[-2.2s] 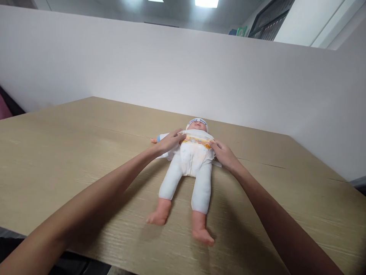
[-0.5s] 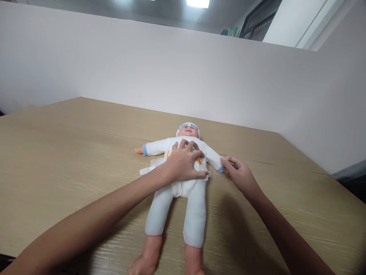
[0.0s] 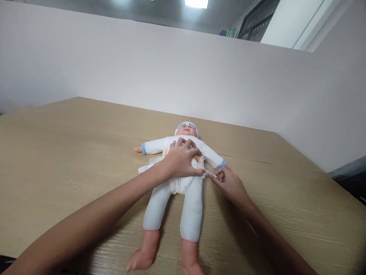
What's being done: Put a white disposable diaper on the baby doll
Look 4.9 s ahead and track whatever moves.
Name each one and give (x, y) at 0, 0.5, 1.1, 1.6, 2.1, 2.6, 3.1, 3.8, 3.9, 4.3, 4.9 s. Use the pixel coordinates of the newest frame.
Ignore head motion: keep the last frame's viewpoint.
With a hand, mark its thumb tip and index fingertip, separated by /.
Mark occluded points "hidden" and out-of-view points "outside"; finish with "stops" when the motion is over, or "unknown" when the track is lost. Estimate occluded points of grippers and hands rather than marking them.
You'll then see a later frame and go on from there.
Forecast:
white disposable diaper: (182, 177) (183, 176) (182, 176) (181, 169) (176, 170) (177, 172) (178, 170) stops
left hand: (204, 171)/(202, 156) (204, 172)/(201, 154) (203, 170)/(201, 156) (161, 152)/(162, 146) (151, 163)/(143, 166) (178, 146)/(173, 156) (171, 147)/(167, 152) (172, 195)/(168, 193) (175, 191)/(165, 187) (175, 187)/(167, 188) (172, 186)/(166, 179)
right hand: (210, 173)/(216, 176) (212, 164)/(218, 174) (199, 162)/(198, 157) (201, 171)/(195, 156) (166, 156)/(167, 155) (168, 153)/(168, 140) (174, 148)/(172, 140) (185, 199)/(183, 201) (183, 192)/(186, 191) (179, 193)/(181, 193) (182, 191)/(188, 183)

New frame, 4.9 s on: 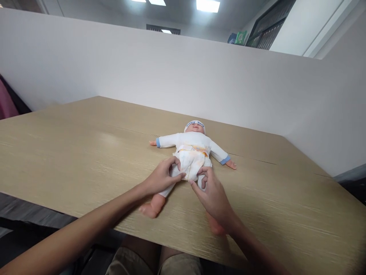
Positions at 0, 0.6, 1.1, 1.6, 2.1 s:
left hand: (185, 174)/(179, 169) (185, 175)/(182, 168) (184, 167)/(185, 168) (185, 164)/(186, 168) (174, 164)/(175, 161)
right hand: (193, 179)/(198, 174) (195, 179)/(197, 179) (198, 179)/(199, 178) (198, 171)/(198, 176) (205, 187)/(203, 177)

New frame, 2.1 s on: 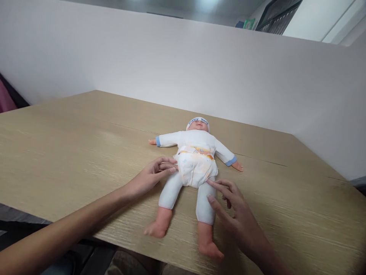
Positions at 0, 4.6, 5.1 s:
right hand: (210, 195)/(207, 182) outside outside

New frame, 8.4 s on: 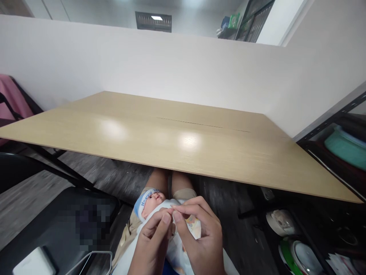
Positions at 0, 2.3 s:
white disposable diaper: (189, 237) (197, 241)
left hand: (168, 213)/(174, 208) (188, 242)/(195, 226)
right hand: (178, 210)/(173, 211) (202, 213)/(196, 209)

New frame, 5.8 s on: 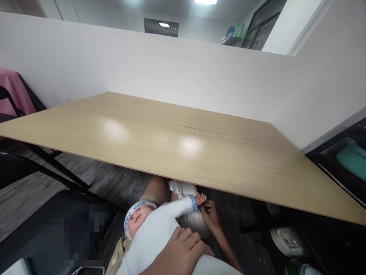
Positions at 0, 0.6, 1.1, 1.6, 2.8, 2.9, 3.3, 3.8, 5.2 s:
baby doll in white outfit: (166, 243) (165, 244) (160, 251) (168, 254) (192, 135) (192, 132) (193, 124) (193, 126) (194, 128)
white disposable diaper: (186, 200) (184, 190) (184, 190) hidden hidden hidden hidden hidden (188, 218)
left hand: (206, 271)/(210, 262) outside/(217, 269) unknown
right hand: (200, 199)/(201, 200) (180, 216)/(176, 205) (177, 217)/(175, 217) (210, 220)/(203, 212) (212, 140)/(213, 140) (211, 136)/(213, 136) (213, 134)/(214, 130) (214, 134)/(217, 128) (196, 215)/(191, 214)

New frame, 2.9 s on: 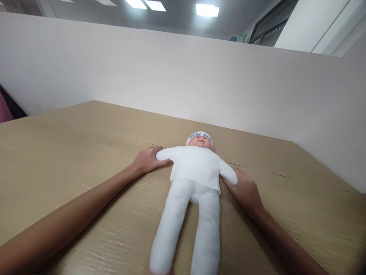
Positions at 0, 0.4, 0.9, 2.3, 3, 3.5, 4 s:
baby doll in white outfit: (195, 177) (197, 161) (197, 161) (199, 182) stops
left hand: (171, 159)/(162, 156) (167, 154)/(166, 144) (164, 152)/(163, 143) outside unknown
right hand: (224, 173)/(226, 171) (226, 169)/(228, 159) (229, 168)/(230, 157) outside unknown

